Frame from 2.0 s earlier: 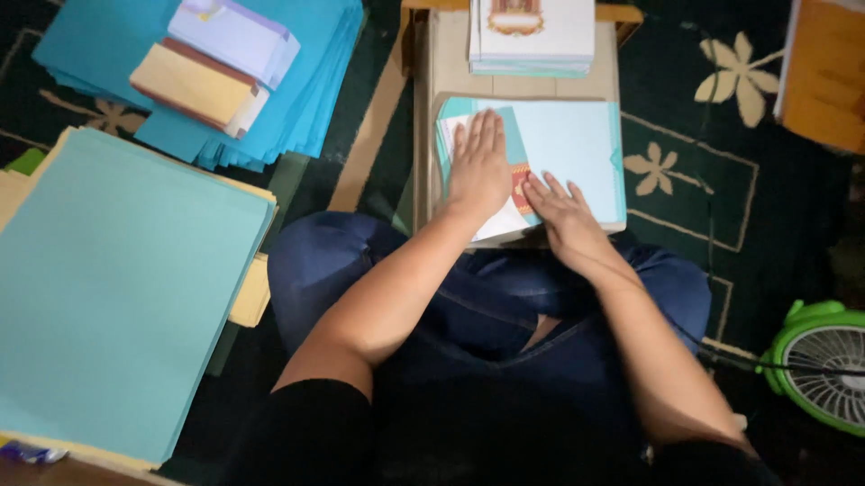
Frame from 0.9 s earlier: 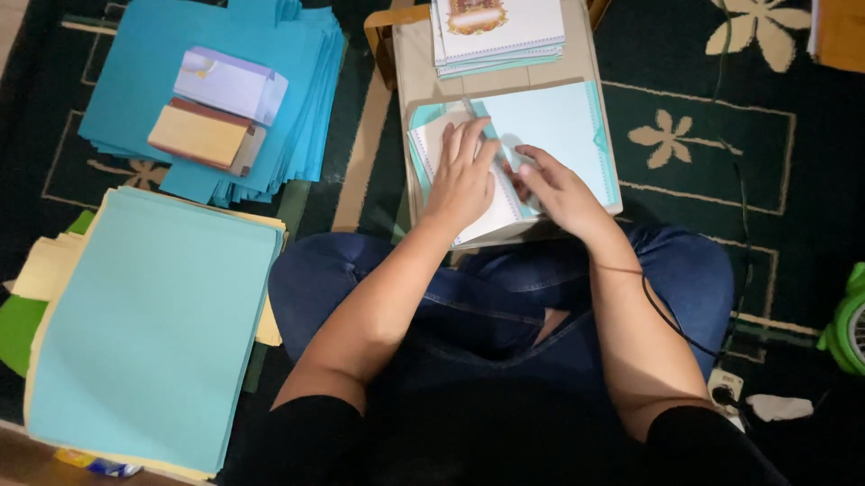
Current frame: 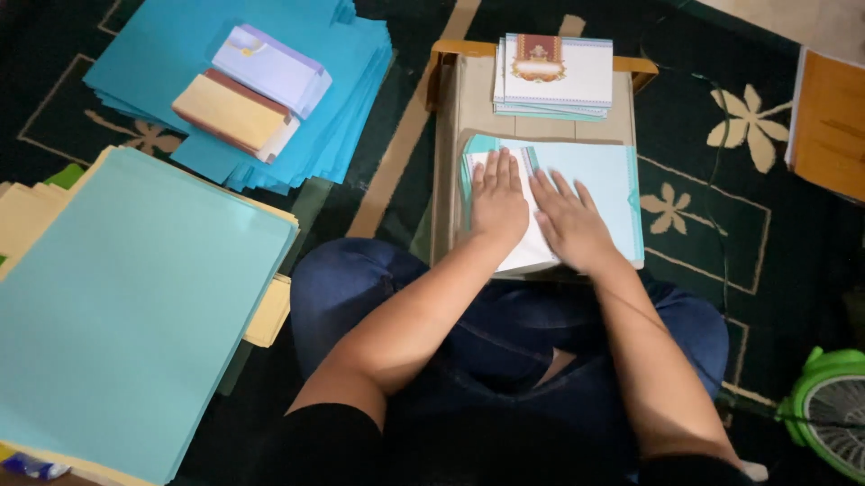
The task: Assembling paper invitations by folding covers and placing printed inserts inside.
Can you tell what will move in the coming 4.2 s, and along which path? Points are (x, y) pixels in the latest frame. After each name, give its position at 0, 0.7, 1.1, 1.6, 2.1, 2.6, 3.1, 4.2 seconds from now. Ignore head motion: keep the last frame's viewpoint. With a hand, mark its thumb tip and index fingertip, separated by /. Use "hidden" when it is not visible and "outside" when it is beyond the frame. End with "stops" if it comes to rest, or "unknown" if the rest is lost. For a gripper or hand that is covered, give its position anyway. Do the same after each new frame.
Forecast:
white and teal invitation card: (514, 205) (580, 192) (626, 154) (555, 67) stops
white and teal invitation card: hidden (551, 213) (551, 213) (551, 213) (552, 195) (563, 178) (524, 194) (534, 194)
left hand: (521, 192)/(512, 157) (541, 226)/(548, 223) (546, 181)/(545, 165) (553, 220)/(554, 196) (571, 240)/(574, 198) (546, 172)/(542, 167) (535, 192)/(537, 164) (530, 192)/(539, 160)
right hand: (539, 212)/(530, 177) (644, 221)/(638, 194) (663, 169)/(672, 156) (611, 67)/(622, 73) (621, 213)/(641, 207) (618, 232)/(588, 207) (559, 204)/(554, 184) (567, 228)/(575, 212)

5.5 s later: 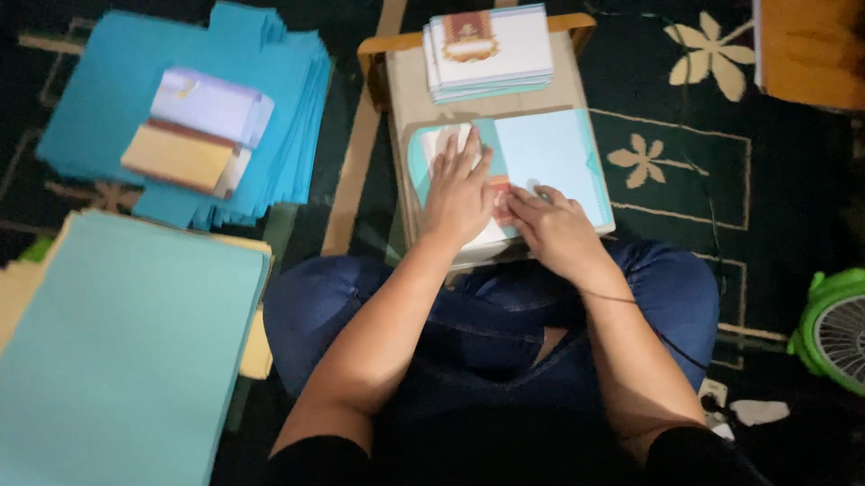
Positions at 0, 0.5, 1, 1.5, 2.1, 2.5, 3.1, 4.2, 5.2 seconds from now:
white and teal invitation card: (473, 186) (472, 182) (475, 182) (498, 176) (464, 184) (471, 186) (472, 185) (533, 107) (487, 49)
white and teal invitation card: hidden hidden hidden hidden hidden hidden hidden (502, 197) (505, 174)
left hand: (488, 183)/(492, 149) (493, 191)/(484, 161) (482, 181)/(492, 172) (491, 184)/(513, 184) (479, 177)/(470, 143) (478, 176)/(470, 145) (486, 247)/(486, 186) (466, 179)/(446, 142) (521, 200)/(523, 179)
right hand: (515, 219)/(503, 198) (504, 159)/(483, 127) (550, 188)/(532, 183) (555, 178)/(540, 171) (506, 198)/(493, 173) (484, 160)/(475, 124) (534, 178)/(535, 150) (584, 107)/(588, 86) (570, 190)/(598, 170)

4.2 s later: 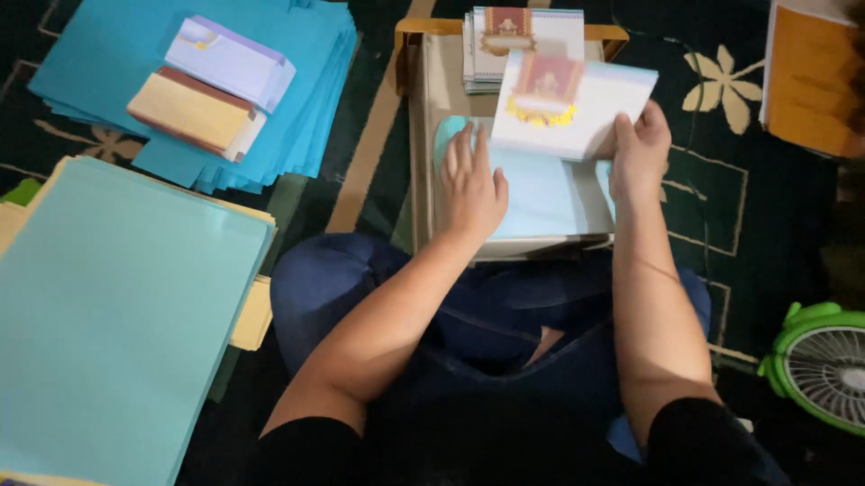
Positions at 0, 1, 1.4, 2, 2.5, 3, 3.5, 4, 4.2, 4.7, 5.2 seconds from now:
white and teal invitation card: (570, 108) (527, 46) stops
white and teal invitation card: (534, 192) (534, 170) (564, 181) (570, 167) (546, 172) (519, 176) (520, 179) (510, 183) (512, 183) (546, 169) (516, 164)
left hand: (500, 170)/(487, 130) (546, 198)/(550, 178) (555, 178)/(545, 174) (557, 171)/(545, 170) (533, 185)/(513, 160) (516, 170)/(515, 129) (514, 174)/(516, 141) (515, 174)/(515, 140) (511, 172)/(515, 140) (515, 154)/(512, 139) (488, 158)/(468, 115)
right hand: (620, 114)/(628, 94) (594, 195)/(621, 179) (563, 224)/(575, 186) (557, 237)/(587, 174) (567, 218)/(563, 193) (545, 204)/(537, 194) (532, 167)/(536, 133) (542, 225)/(551, 203) (548, 209)/(561, 187) (607, 163)/(616, 150) (548, 187)/(553, 169)

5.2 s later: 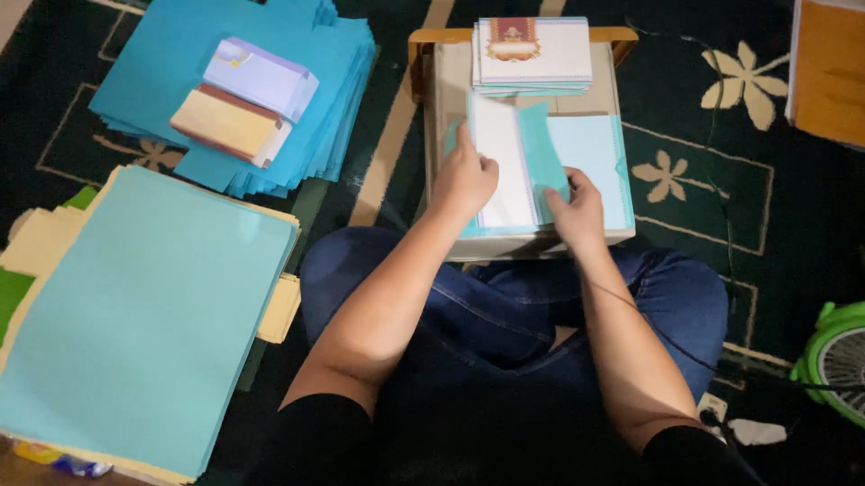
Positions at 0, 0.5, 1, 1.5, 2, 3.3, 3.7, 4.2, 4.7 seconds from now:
white and teal invitation card: (516, 162) (498, 181) (500, 179) (497, 179) (513, 176) (496, 183) (503, 178) (569, 154) (536, 42)
left hand: (488, 157)/(469, 117) (514, 162)/(522, 130) (508, 161)/(511, 140) (502, 160)/(503, 144) (521, 168)/(534, 177) (510, 165)/(512, 155) (514, 239)/(526, 193) (525, 159)/(538, 147) (519, 173)/(516, 138)
right hand: (551, 185)/(556, 167) (521, 205)/(522, 187) (530, 164)/(514, 131) (542, 223)/(531, 190) (572, 176)/(561, 169) (520, 199)/(534, 163) (549, 178)/(566, 151) (628, 162)/(615, 141) (590, 32)/(586, 29)

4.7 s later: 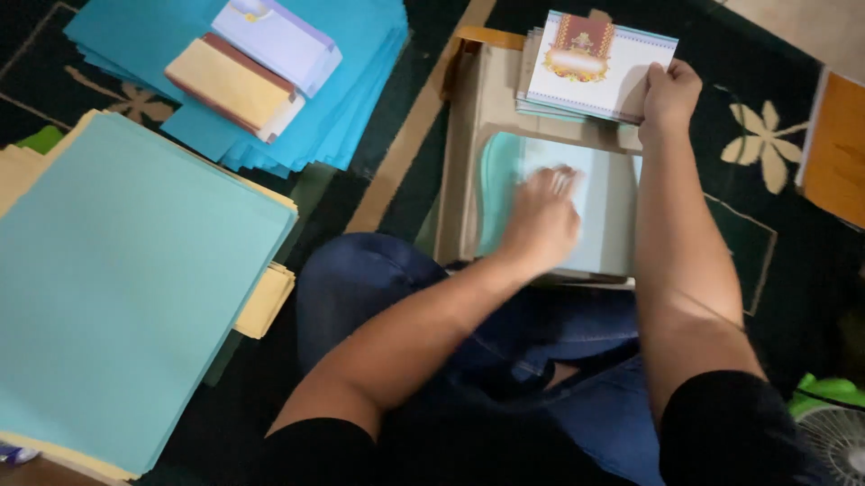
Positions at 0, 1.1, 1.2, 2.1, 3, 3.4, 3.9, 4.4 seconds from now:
white and teal invitation card: (568, 205) (571, 199) (576, 197) (543, 202) (546, 201) (542, 210) (567, 167) (529, 207)
left hand: (567, 209)/(573, 172) (596, 246)/(596, 207) (590, 234)/(597, 207) (567, 201)/(560, 159) (560, 192)/(554, 158) (586, 221)/(602, 209) (548, 162)/(544, 144) (551, 183)/(553, 161)
right hand: (657, 69)/(653, 65) (648, 235)/(678, 217) (664, 237)/(685, 215) (576, 208)/(577, 169) (583, 230)/(595, 209) (601, 236)/(656, 189) (609, 218)/(648, 177) (587, 222)/(586, 215)

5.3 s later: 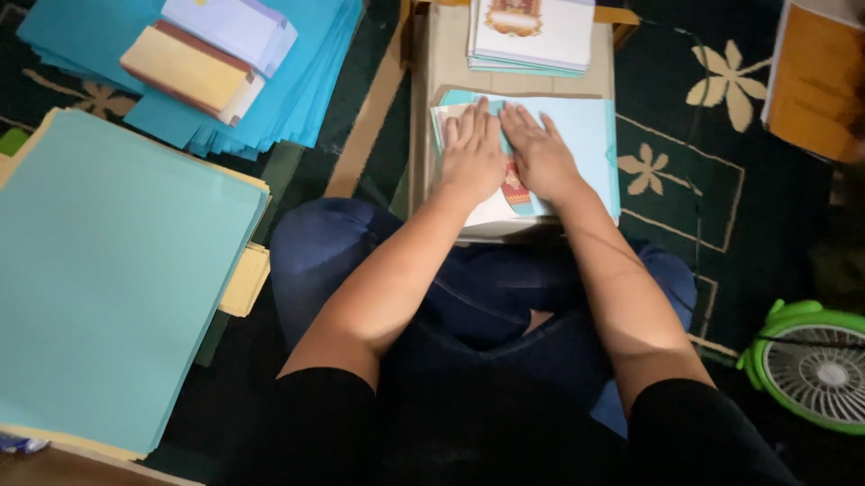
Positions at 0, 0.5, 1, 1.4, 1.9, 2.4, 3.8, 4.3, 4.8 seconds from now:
white and teal invitation card: (484, 162) (485, 164) (505, 157) (488, 157) (487, 162) (485, 161) (536, 28) stops
left hand: (501, 156)/(493, 127) (496, 147)/(496, 146) (515, 152)/(524, 163) (510, 149)/(520, 141) (494, 141)/(492, 118) (504, 172)/(502, 133) (530, 169)/(540, 141) (550, 199)/(560, 156) (551, 203)/(558, 158)
right hand: (520, 153)/(501, 117) (538, 186)/(526, 186) (566, 157)/(553, 154) (530, 184)/(527, 168) (515, 145)/(500, 116) (525, 212)/(521, 172) (602, 21)/(620, 0) (624, 181)/(638, 167) (616, 189)/(626, 181)

